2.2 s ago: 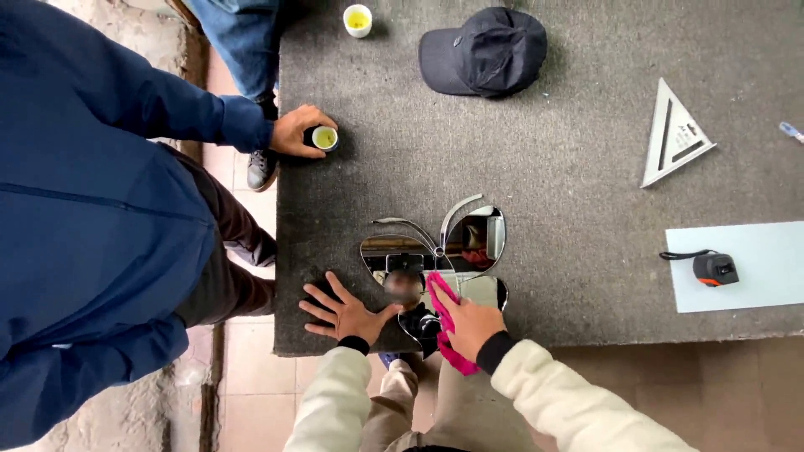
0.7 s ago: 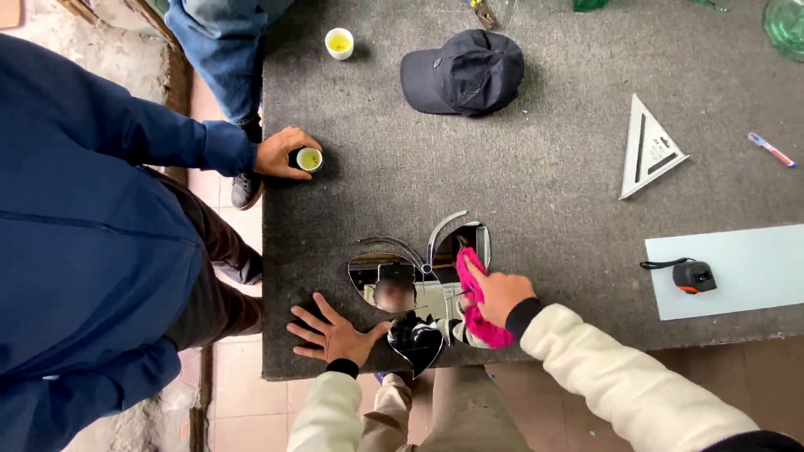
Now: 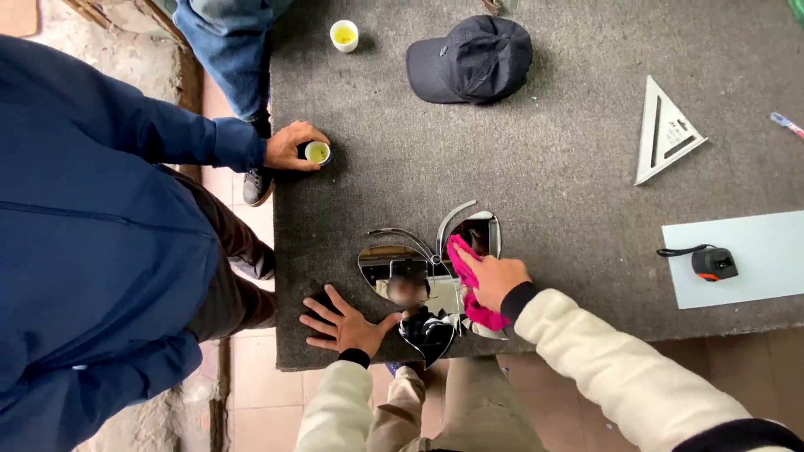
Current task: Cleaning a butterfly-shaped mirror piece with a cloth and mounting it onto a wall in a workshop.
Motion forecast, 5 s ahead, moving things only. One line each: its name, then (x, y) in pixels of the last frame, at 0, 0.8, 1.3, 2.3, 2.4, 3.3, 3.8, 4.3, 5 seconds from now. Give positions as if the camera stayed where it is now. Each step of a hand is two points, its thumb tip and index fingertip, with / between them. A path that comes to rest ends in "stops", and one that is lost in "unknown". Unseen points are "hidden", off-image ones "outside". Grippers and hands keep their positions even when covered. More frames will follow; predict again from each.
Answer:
pink cloth: (471, 284) (468, 302) (476, 262) (472, 259) (465, 280) (472, 288) (489, 250) (491, 347) (484, 371)
right hand: (473, 280)/(457, 240) (469, 306)/(453, 262) (478, 271)/(462, 231) (471, 267)/(458, 230) (468, 274)/(454, 238) (477, 288)/(448, 260) (490, 253)/(478, 216) (493, 349)/(475, 304) (484, 371)/(479, 321)

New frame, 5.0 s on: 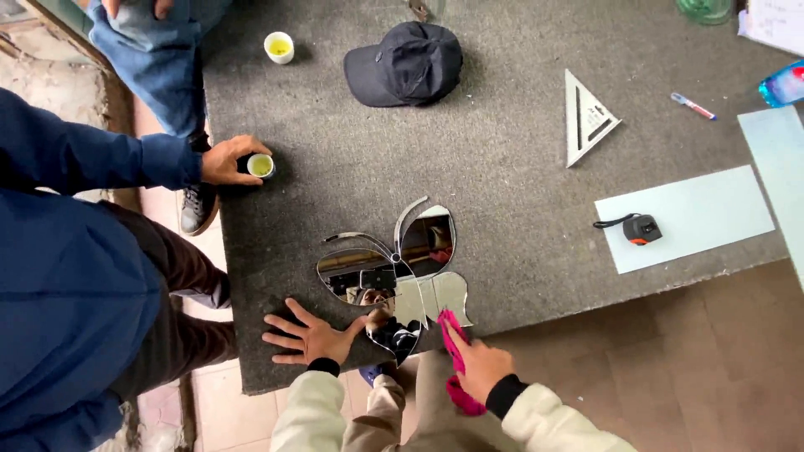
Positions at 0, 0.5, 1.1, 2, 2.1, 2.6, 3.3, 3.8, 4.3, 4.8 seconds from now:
pink cloth: (456, 360) (436, 366) (404, 356) (418, 337) (426, 355) (432, 346) (390, 337) (386, 317) (380, 308) (384, 295)
right hand: (456, 360)/(446, 312) (436, 379)/(426, 327) (403, 366)/(393, 313) (418, 352)/(414, 301) (421, 361)/(417, 309) (431, 354)/(423, 306) (386, 339)/(380, 293) (377, 318)/(377, 270) (379, 312)/(364, 269) (378, 299)/(360, 262)

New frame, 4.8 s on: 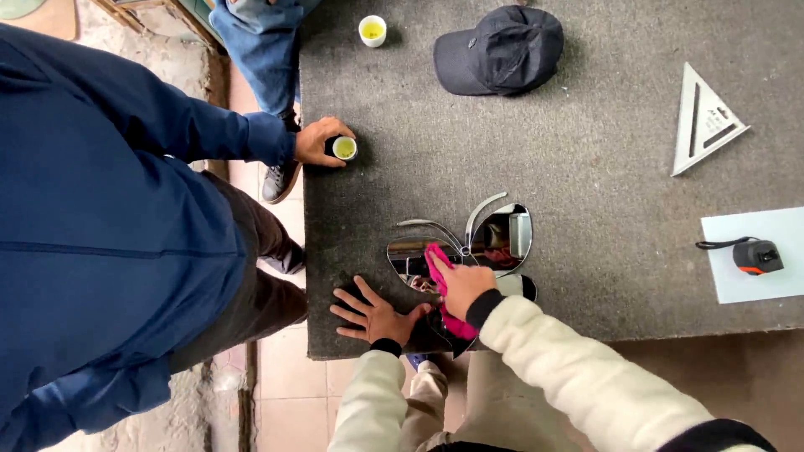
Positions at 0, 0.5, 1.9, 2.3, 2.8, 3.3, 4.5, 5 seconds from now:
pink cloth: (446, 291) (463, 343) (473, 363) (476, 370) (481, 378) (487, 364) (487, 308) (475, 312)
right hand: (440, 294)/(426, 256) (461, 355)/(445, 303) (463, 369)/(462, 322) (471, 382)/(462, 330) (480, 397)/(467, 345) (483, 390)/(473, 341) (482, 318)/(477, 271) (473, 320)/(461, 274)

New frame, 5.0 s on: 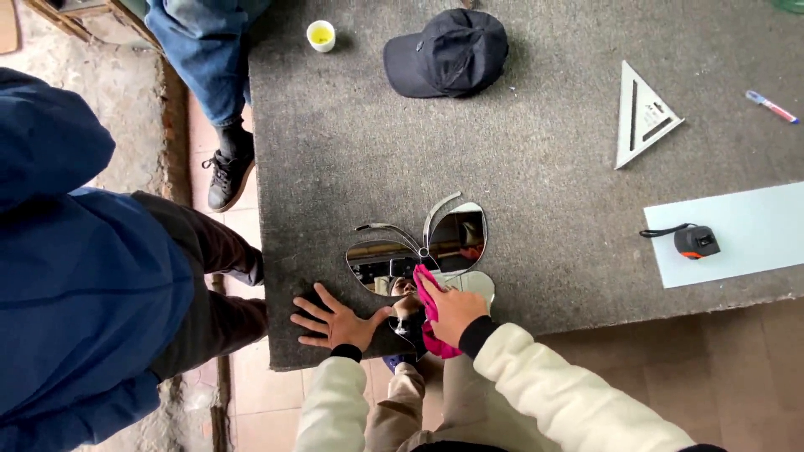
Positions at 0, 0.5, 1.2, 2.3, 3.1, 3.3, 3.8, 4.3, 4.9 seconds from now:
pink cloth: (430, 311) (466, 306) (572, 185) (572, 185) hidden hidden hidden hidden hidden
butterfly-shaped mirror: (423, 270) (423, 270) (423, 270) hidden outside outside outside outside outside
left hand: (391, 308)/(314, 286) (392, 310)/(315, 287) (392, 326)/(366, 314) unknown
right hand: (431, 319)/(418, 274) (468, 316)/(459, 273) (495, 299)/(503, 266) unknown

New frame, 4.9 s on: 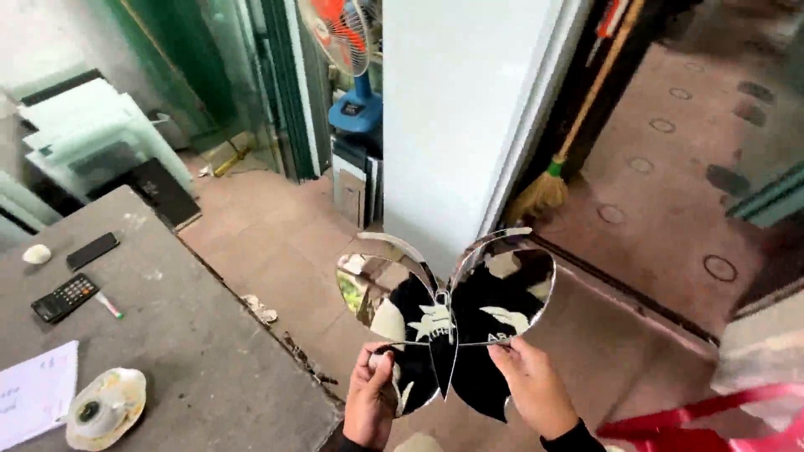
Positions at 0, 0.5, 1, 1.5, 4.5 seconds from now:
butterfly-shaped mirror: (443, 324) (407, 222) (345, 143) (268, 99) outside
left hand: (388, 357)/(388, 350) (364, 224)/(362, 231) (307, 134)/(308, 142) (246, 101)/(248, 104) outside
right hand: (493, 347)/(492, 365) (443, 215)/(440, 223) (375, 131)/(383, 139) (294, 84)/(302, 94) outside

